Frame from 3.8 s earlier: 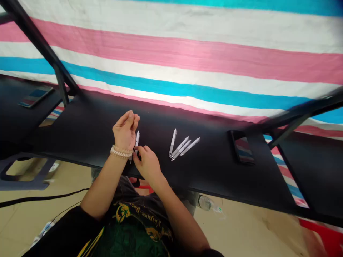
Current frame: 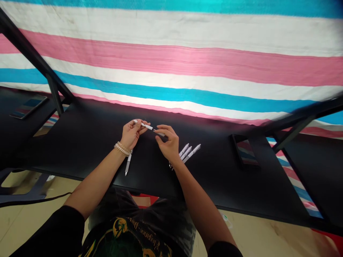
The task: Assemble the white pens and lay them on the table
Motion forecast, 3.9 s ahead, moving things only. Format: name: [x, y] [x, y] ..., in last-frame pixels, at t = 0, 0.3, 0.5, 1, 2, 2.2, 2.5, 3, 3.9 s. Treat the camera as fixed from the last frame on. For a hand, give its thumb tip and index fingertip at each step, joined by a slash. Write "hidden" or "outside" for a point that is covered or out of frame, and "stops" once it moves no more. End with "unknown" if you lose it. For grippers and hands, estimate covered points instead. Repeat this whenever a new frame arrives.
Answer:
white click pen: [147, 127] [147, 126] [142, 122] [147, 126] [149, 128] [148, 128] [148, 129] [141, 131] [143, 132]
left hand: [142, 120]/[142, 122] [140, 119]/[141, 121] [134, 117]/[136, 118] [138, 119]/[140, 120] [142, 120]/[142, 122] [142, 120]/[143, 122] [143, 121]/[144, 123] [129, 113]/[142, 116] [131, 116]/[144, 113]
right hand: [156, 135]/[154, 132] [159, 132]/[155, 127] [167, 129]/[162, 126] [162, 132]/[156, 127] [159, 133]/[161, 125] [160, 132]/[162, 126] [159, 132]/[160, 129] [154, 136]/[151, 135] [155, 136]/[152, 136]

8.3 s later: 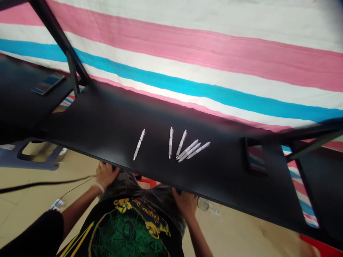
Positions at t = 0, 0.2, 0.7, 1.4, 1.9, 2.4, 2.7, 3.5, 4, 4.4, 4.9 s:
white click pen: [139, 144] [139, 144] [140, 140] [157, 119] [159, 121] [158, 119] [158, 118] [159, 120] [153, 113] [155, 117] [156, 118]
left hand: [118, 165]/[110, 158] [117, 183]/[119, 179] [141, 143]/[137, 140] [159, 113]/[161, 112] [159, 114]/[160, 116] [158, 111]/[158, 113] [158, 112]/[158, 113] [158, 112]/[158, 113] [149, 108]/[152, 108] [150, 110]/[156, 109] [155, 109]/[157, 111]
right hand: [175, 187]/[183, 181] [156, 198]/[153, 200] [138, 150]/[137, 148] [166, 127]/[164, 124] [170, 126]/[166, 125] [170, 124]/[170, 119] [170, 125]/[168, 123] [169, 126]/[169, 117] [183, 123]/[177, 119] [177, 126]/[171, 121] [174, 127]/[169, 118]

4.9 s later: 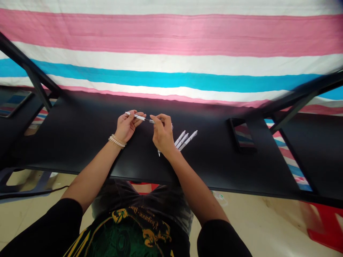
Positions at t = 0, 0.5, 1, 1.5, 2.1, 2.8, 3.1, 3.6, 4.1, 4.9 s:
white click pen: [141, 118] [143, 120] [143, 121] [142, 120] [142, 119] [128, 125] [128, 127] [127, 126] [127, 128] [141, 128]
left hand: [134, 109]/[136, 111] [137, 111]/[139, 113] [137, 111]/[139, 114] [137, 111]/[138, 113] [136, 111]/[137, 113] [116, 106]/[126, 113] [114, 108]/[125, 112] [109, 109]/[124, 110] [115, 110]/[127, 109] [137, 113]/[145, 111]
right hand: [156, 125]/[149, 116] [155, 125]/[153, 116] [153, 125]/[153, 119] [153, 124]/[156, 116] [152, 125]/[153, 117] [147, 129]/[148, 123] [147, 129]/[147, 124] [148, 128]/[148, 124] [148, 128]/[147, 125] [172, 127]/[171, 123]

